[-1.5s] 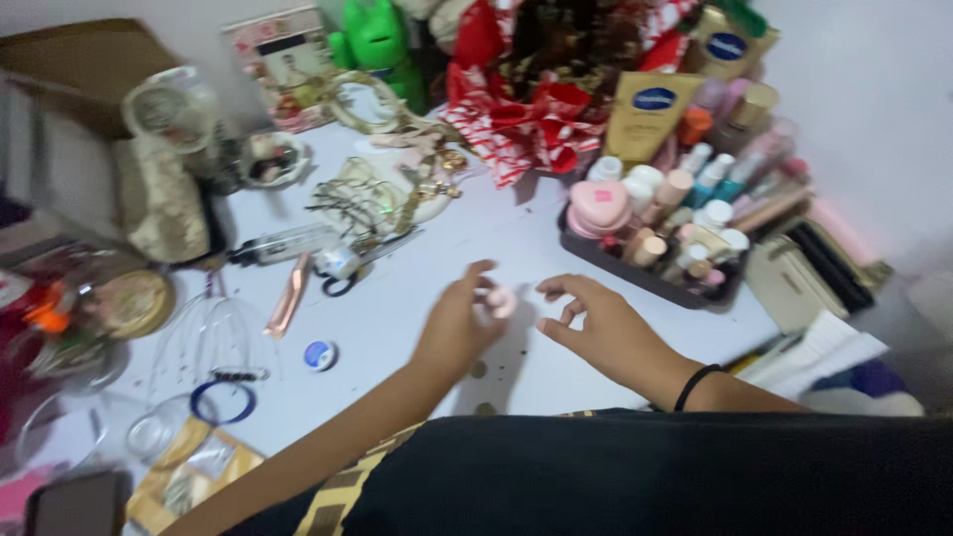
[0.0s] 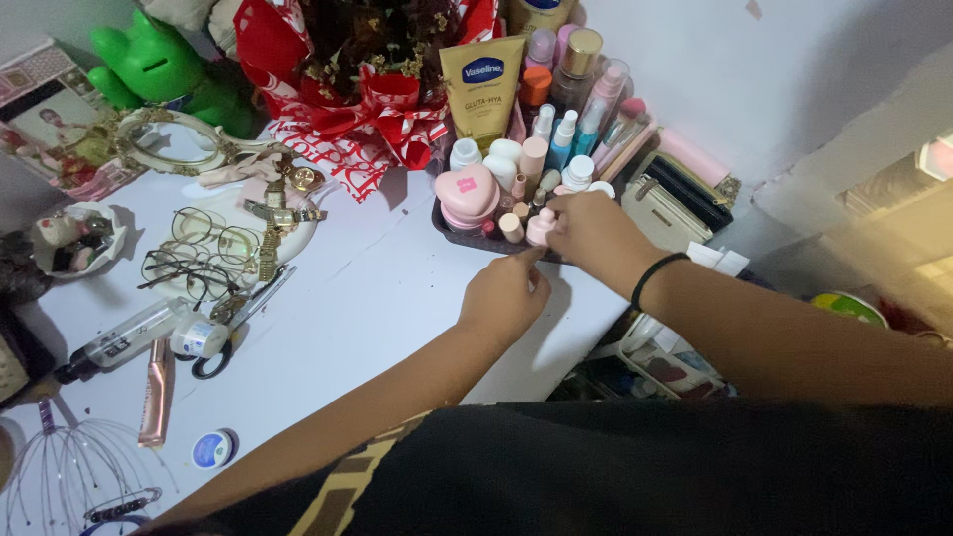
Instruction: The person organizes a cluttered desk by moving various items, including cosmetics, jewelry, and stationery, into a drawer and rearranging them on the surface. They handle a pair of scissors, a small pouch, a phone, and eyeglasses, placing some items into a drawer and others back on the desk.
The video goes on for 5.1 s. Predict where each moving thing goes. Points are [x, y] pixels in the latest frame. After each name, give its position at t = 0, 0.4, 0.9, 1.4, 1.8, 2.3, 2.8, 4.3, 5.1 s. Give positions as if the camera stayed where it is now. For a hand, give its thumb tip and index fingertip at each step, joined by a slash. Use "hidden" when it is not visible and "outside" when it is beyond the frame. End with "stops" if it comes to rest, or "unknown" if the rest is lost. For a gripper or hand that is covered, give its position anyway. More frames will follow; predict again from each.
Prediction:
rose gold cosmetic tube: [155, 392] [155, 392] [155, 392] [155, 392] [155, 392] [155, 392] [155, 392] hidden [268, 305]
clear spray bottle with black cap: [122, 342] [122, 342] [122, 342] [122, 342] [122, 342] [122, 342] [122, 342] [122, 342] [144, 323]
left hand: [541, 284]/[543, 248] [546, 275]/[553, 249] [535, 280]/[538, 252] [538, 267]/[538, 246] [512, 276]/[513, 220] [512, 281]/[532, 216] [503, 304]/[501, 227] [38, 483]/[41, 483] [87, 365]/[79, 331]
right hand: [553, 235]/[557, 229] [563, 261]/[558, 251] [566, 220]/[558, 204] [557, 234]/[552, 225] [578, 219]/[566, 202] [567, 265]/[551, 244] [552, 291]/[540, 267] [106, 442]/[91, 447] [220, 336]/[252, 340]

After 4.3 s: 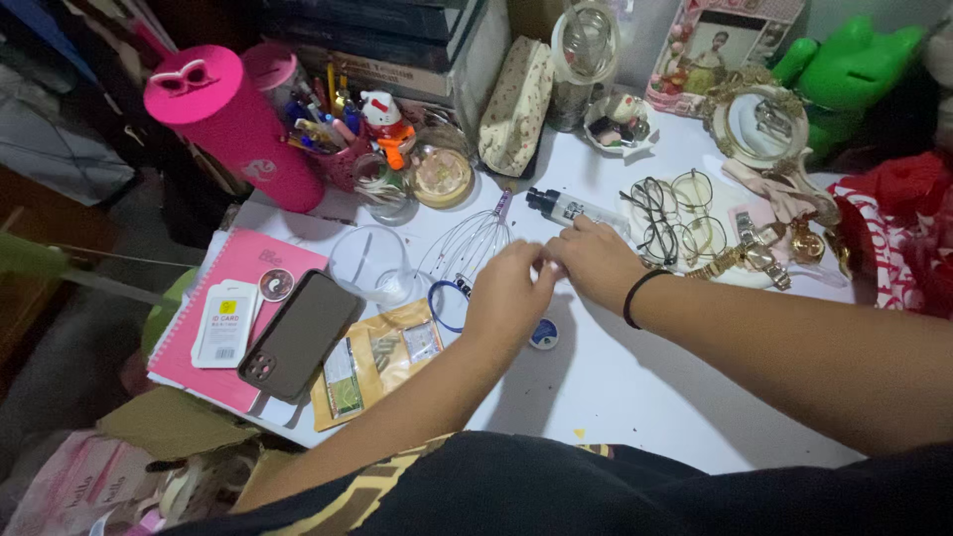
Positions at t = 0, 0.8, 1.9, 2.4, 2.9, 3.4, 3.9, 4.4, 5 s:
rose gold cosmetic tube: hidden [753, 333] outside outside outside outside outside outside outside
clear spray bottle with black cap: [578, 213] [617, 222] outside outside outside outside outside outside outside
left hand: [551, 268]/[545, 266] [605, 225]/[627, 204] outside outside outside outside outside outside outside
right hand: [560, 272]/[552, 264] [771, 345]/[773, 368] outside outside outside outside outside outside outside

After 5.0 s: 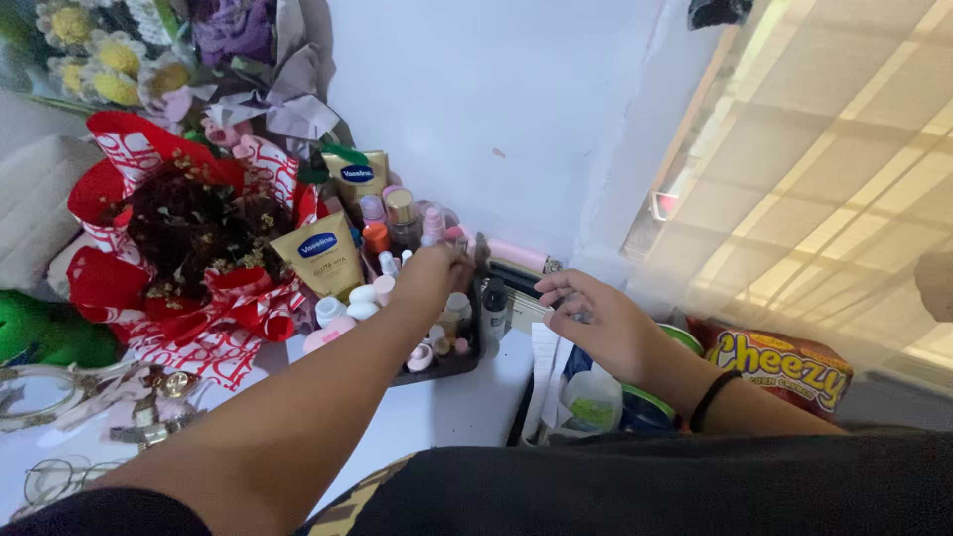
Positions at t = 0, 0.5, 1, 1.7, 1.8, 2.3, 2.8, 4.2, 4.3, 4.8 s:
small pink sachet: hidden hidden outside outside outside outside outside [468, 331] [468, 328] [473, 345]
left hand: [462, 267]/[465, 262] [416, 344]/[410, 336] outside outside outside outside outside outside/[332, 520] outside/[344, 516] [384, 511]/[375, 488]
right hand: [547, 322]/[538, 295] [520, 387]/[503, 363] [518, 502]/[484, 480] outside outside outside outside [476, 352]/[484, 343] [477, 345]/[483, 339] [485, 357]/[485, 353]

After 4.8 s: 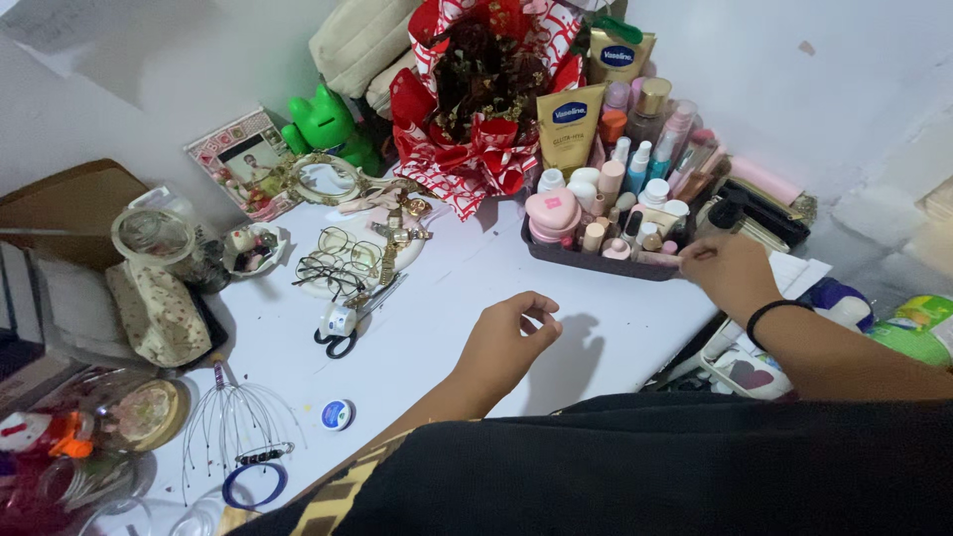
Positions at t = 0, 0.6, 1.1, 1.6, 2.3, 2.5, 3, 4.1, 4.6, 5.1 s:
small white jar with blue label: [340, 319] [340, 319] [340, 319] [439, 301] [634, 300] [682, 287] [701, 265] [664, 274] hidden hidden
black-handled scissors: [353, 323] [353, 323] [353, 323] [353, 323] [353, 323] [353, 323] [353, 323] [353, 323] [353, 323] [335, 315]
left hand: [560, 330]/[554, 314] [498, 353]/[495, 341] [363, 358]/[342, 325] [437, 351]/[437, 317] [529, 375]/[544, 356] [538, 368]/[547, 352] [547, 359]/[550, 347] [371, 442]/[376, 419] [268, 496]/[269, 472] [239, 479]/[246, 459]
right hand: [683, 264]/[683, 262] [623, 282]/[623, 259] [512, 376]/[494, 356] [536, 323]/[530, 320] [651, 305]/[636, 312] [688, 292]/[672, 288] [679, 294]/[689, 284] [492, 319]/[494, 326] [341, 350]/[328, 335] [328, 333]/[314, 321]

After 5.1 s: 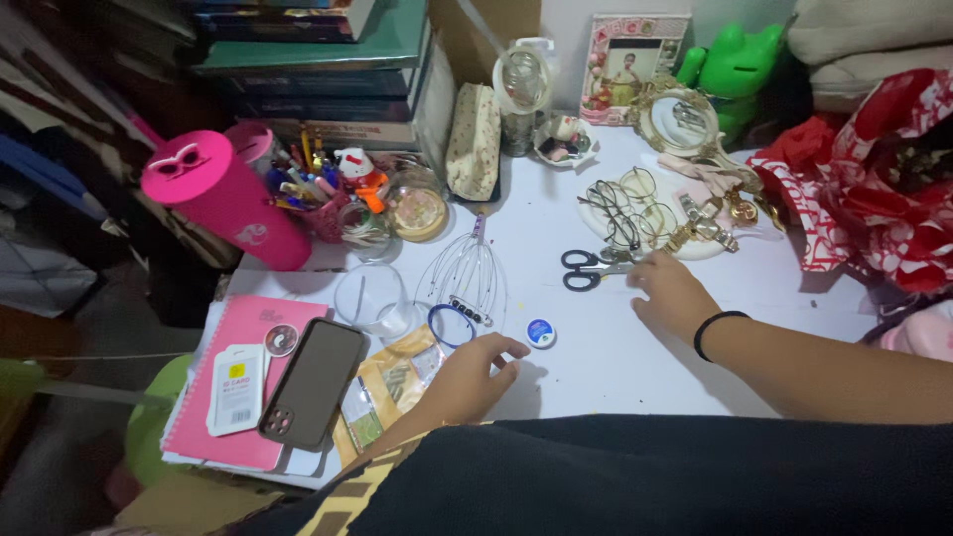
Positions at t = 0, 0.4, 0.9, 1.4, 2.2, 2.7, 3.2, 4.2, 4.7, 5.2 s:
black-handled scissors: [606, 270] [629, 304] [647, 272] [570, 373] outside outside outside outside outside outside
left hand: [515, 369]/[523, 354] [536, 363]/[545, 349] [561, 349]/[541, 308] [529, 421]/[528, 423] outside outside outside outside outside outside
right hand: [635, 302]/[630, 282] [658, 302]/[650, 298] [659, 318]/[661, 324] [585, 489]/[596, 500] outside outside outside outside outside outside

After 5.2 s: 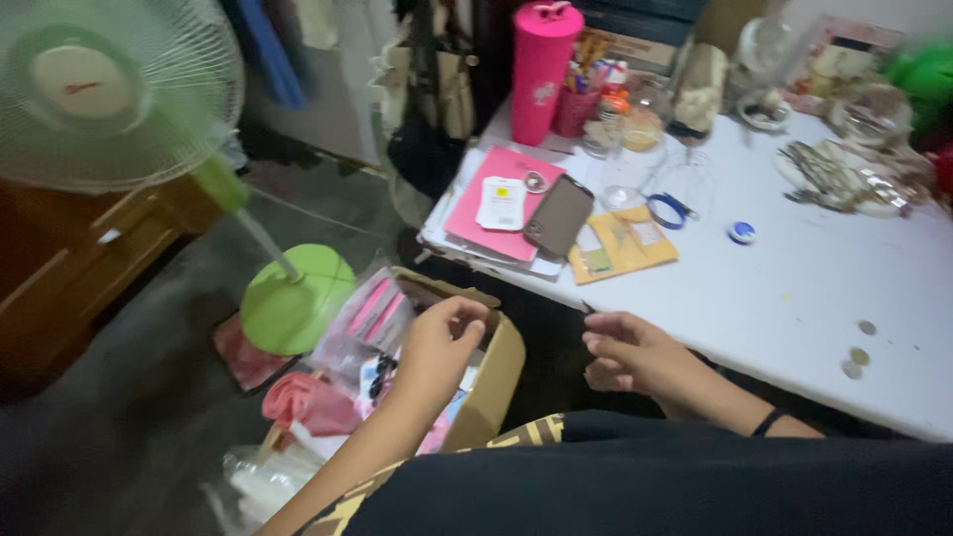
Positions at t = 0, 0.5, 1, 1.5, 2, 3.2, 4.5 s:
kraft paper pouch: [621, 244] [621, 244] [598, 236] [661, 231] [803, 215] outside outside
left hand: [480, 326]/[482, 316] [589, 255]/[573, 260] [600, 256]/[552, 279] [646, 235]/[648, 249] [784, 156]/[777, 167] outside outside
right hand: [593, 345]/[591, 331] [717, 264]/[697, 261] [794, 213]/[766, 223] [781, 200]/[753, 218] [881, 202]/[853, 203] outside outside

